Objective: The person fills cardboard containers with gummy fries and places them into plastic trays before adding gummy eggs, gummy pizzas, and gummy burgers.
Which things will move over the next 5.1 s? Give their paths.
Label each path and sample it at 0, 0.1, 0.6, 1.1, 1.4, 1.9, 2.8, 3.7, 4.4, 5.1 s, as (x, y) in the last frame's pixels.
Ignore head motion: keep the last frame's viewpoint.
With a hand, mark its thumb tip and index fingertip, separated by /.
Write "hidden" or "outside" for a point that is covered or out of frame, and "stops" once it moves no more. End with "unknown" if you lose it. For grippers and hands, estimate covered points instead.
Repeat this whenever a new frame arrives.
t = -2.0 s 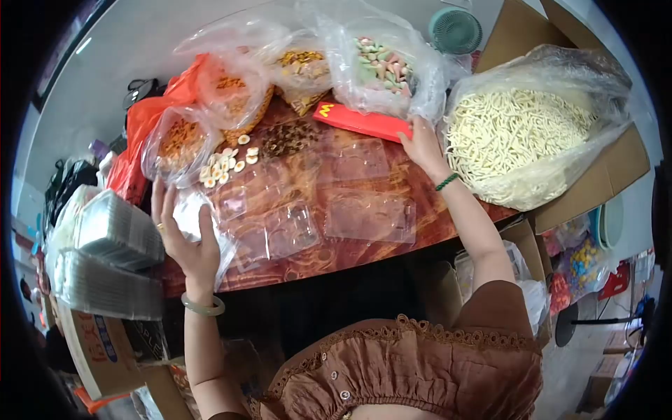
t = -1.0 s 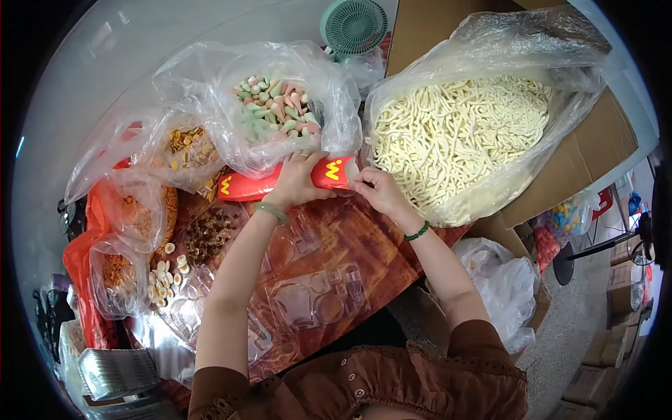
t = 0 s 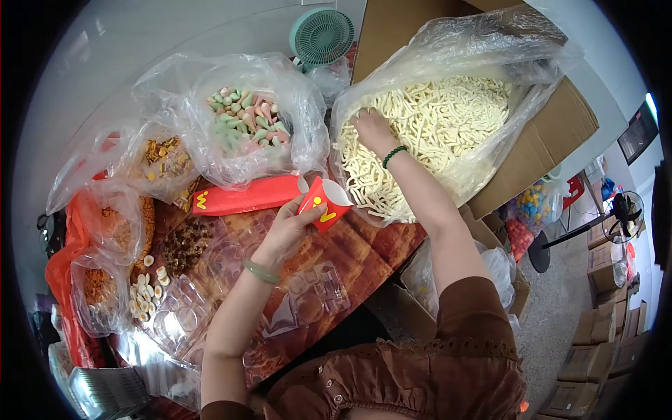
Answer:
red fry carton: (324, 205) (320, 208) (336, 220) (338, 225) (339, 229) (341, 227) (331, 225) (364, 184) (365, 182) (359, 184)
left hand: (321, 204)/(324, 195) (315, 206)/(319, 196) (333, 218)/(338, 209) (335, 223)/(339, 214) (337, 228)/(340, 221) (339, 223)/(342, 216) (327, 222)/(332, 215) (368, 185)/(363, 177) (368, 183)/(361, 171) (364, 187)/(357, 171)
right hand: (362, 126)/(357, 121) (367, 128)/(363, 126) (375, 188)/(368, 164) (365, 189)/(370, 166) (357, 201)/(367, 170) (375, 189)/(380, 176) (351, 197)/(359, 180) (372, 172)/(372, 157) (374, 173)/(368, 164) (367, 171)/(362, 168)

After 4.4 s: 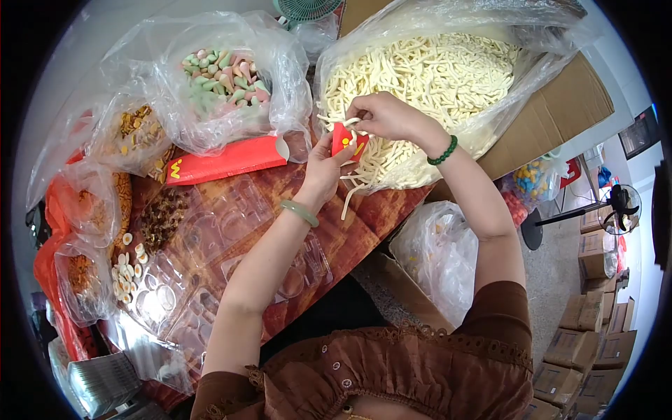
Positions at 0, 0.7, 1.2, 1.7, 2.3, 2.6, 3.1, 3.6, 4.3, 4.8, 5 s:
stack of red fry cartons: (227, 161) (227, 161) (227, 161) (227, 161) (227, 161) (227, 161) (227, 161) (227, 161) (223, 162) (243, 154) (248, 153)
red fry carton: (350, 143) (342, 145) (331, 152) (327, 157) (307, 162) (269, 179) (204, 216) (202, 241) (198, 233) stops
handful of gummy fries: (349, 123) (344, 129) (332, 138) (327, 138) (307, 148) hidden hidden hidden hidden hidden hidden
left hand: (353, 143)/(346, 131) (348, 148)/(341, 130) (338, 155)/(330, 133) (332, 161)/(324, 139) (315, 170)/(305, 149) (279, 187)/(268, 165) (212, 220)/(201, 201) (210, 253)/(167, 219) (270, 172)/(265, 135) (294, 169)/(297, 126) (298, 167)/(301, 124)
right hand: (359, 132)/(353, 122) (351, 129)/(346, 127) (342, 140)/(336, 133) (347, 139)/(346, 130) (323, 158)/(312, 153) (283, 187)/(276, 178) (212, 223)/(202, 210) (195, 234)/(198, 225) (279, 166)/(284, 162) (300, 163)/(304, 161) (304, 163)/(309, 161)

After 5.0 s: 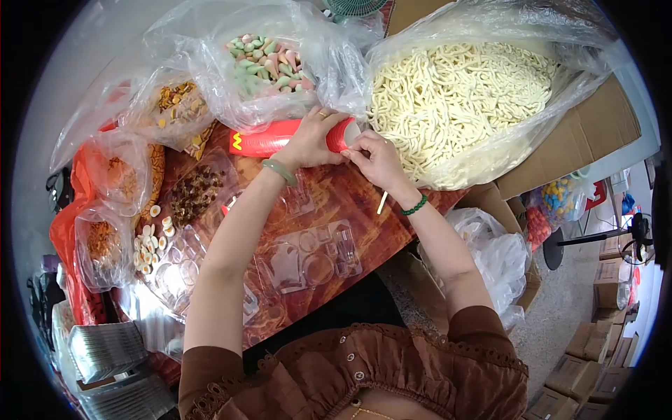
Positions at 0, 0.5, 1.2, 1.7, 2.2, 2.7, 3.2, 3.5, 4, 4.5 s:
red fry carton: hidden hidden hidden (365, 133) (341, 154) (320, 179) (341, 184) (350, 189) (371, 186) (404, 143)
left hand: (341, 157)/(348, 115) (345, 156)/(348, 112) (348, 161)/(350, 121) (337, 156)/(338, 116) (336, 140)/(341, 128) (313, 168)/(316, 152) (337, 174)/(340, 158) (346, 176)/(350, 163) (369, 173)/(374, 168) (405, 138)/(404, 130)
right hand: (348, 153)/(353, 152) (357, 154)/(356, 151) (363, 157)/(360, 155) (386, 152)/(384, 149) (395, 166)/(391, 157) (407, 141)/(413, 139) (411, 150)/(413, 144) (388, 160)/(400, 147) (415, 143)/(418, 134) (430, 125)/(420, 115)

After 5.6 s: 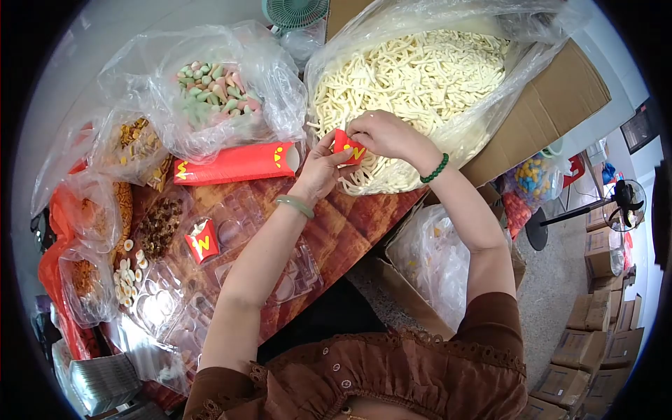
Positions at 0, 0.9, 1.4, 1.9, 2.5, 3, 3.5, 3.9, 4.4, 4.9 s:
red fry carton: (350, 148) (329, 160) (336, 172) (334, 169) (330, 170) (321, 174) (289, 201) (232, 256) (226, 310) (239, 302)
handful of gummy fries: hidden (332, 140) (341, 148) (330, 143) hidden hidden (291, 169) hidden hidden hidden
left hand: (349, 150)/(345, 130) (327, 156)/(327, 136) (331, 171)/(337, 147) (332, 166)/(332, 146) (330, 166)/(329, 146) (327, 171)/(324, 151) (299, 196)/(289, 166) (252, 238)/(238, 211) (257, 313)/(205, 276) (272, 302)/(225, 271)
right hand: (359, 139)/(355, 133) (381, 108)/(385, 104) (352, 120)/(345, 117) (347, 128)/(347, 122) (344, 149)/(336, 144) (339, 165)/(330, 167) (310, 183)/(302, 179) (255, 228)/(245, 220) (233, 282)/(237, 276) (313, 183)/(313, 176)

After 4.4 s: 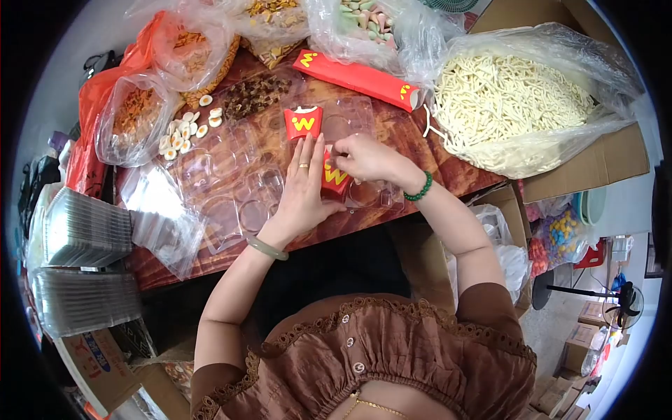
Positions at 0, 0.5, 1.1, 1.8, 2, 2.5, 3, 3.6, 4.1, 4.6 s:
red fry carton: (334, 174) (346, 175) (350, 175) stops
red fry carton: hidden hidden hidden hidden (417, 99) (429, 111) (421, 130) (439, 132) (447, 126) (464, 118)
left hand: (339, 205)/(322, 137) (356, 202)/(337, 146) unknown
right hand: (335, 162)/(338, 160) (429, 124)/(431, 119) (431, 123)/(436, 117) (409, 107)/(412, 106) (422, 113)/(423, 115) (464, 108)/(465, 107) (491, 106)/(494, 99) (495, 74)/(508, 79) (496, 93)/(504, 85) (501, 96)/(508, 91)

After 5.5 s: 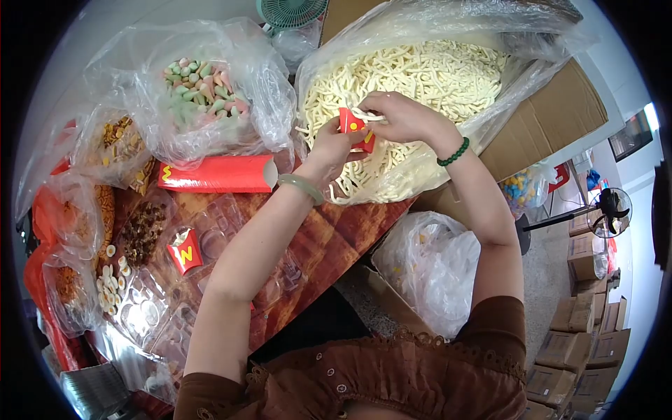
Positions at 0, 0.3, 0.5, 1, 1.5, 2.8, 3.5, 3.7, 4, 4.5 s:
red fry carton: (356, 131) (356, 132) (356, 137) (357, 145) (353, 159) (293, 185) (279, 221) (255, 244) (217, 277) (154, 332)
handful of gummy fries: (364, 114) (364, 116) (367, 123) hidden hidden (293, 172) (282, 207) (253, 225) (212, 260) (148, 322)
left hand: (365, 129)/(360, 121) (362, 134)/(357, 120) (364, 139)/(357, 122) (362, 149)/(362, 129) (356, 165)/(353, 142) (293, 196)/(290, 166) (282, 233)/(274, 205) (267, 248)/(255, 219) (232, 284)/(214, 257) (166, 334)/(147, 314)
right hand: (373, 121)/(363, 108) (368, 121)/(362, 109) (368, 129)/(358, 119) (363, 135)/(357, 127) (366, 147)/(362, 139) (359, 173)/(360, 164) (321, 172)/(323, 165) (269, 241)/(264, 235) (237, 296)/(229, 285) (162, 331)/(152, 317)

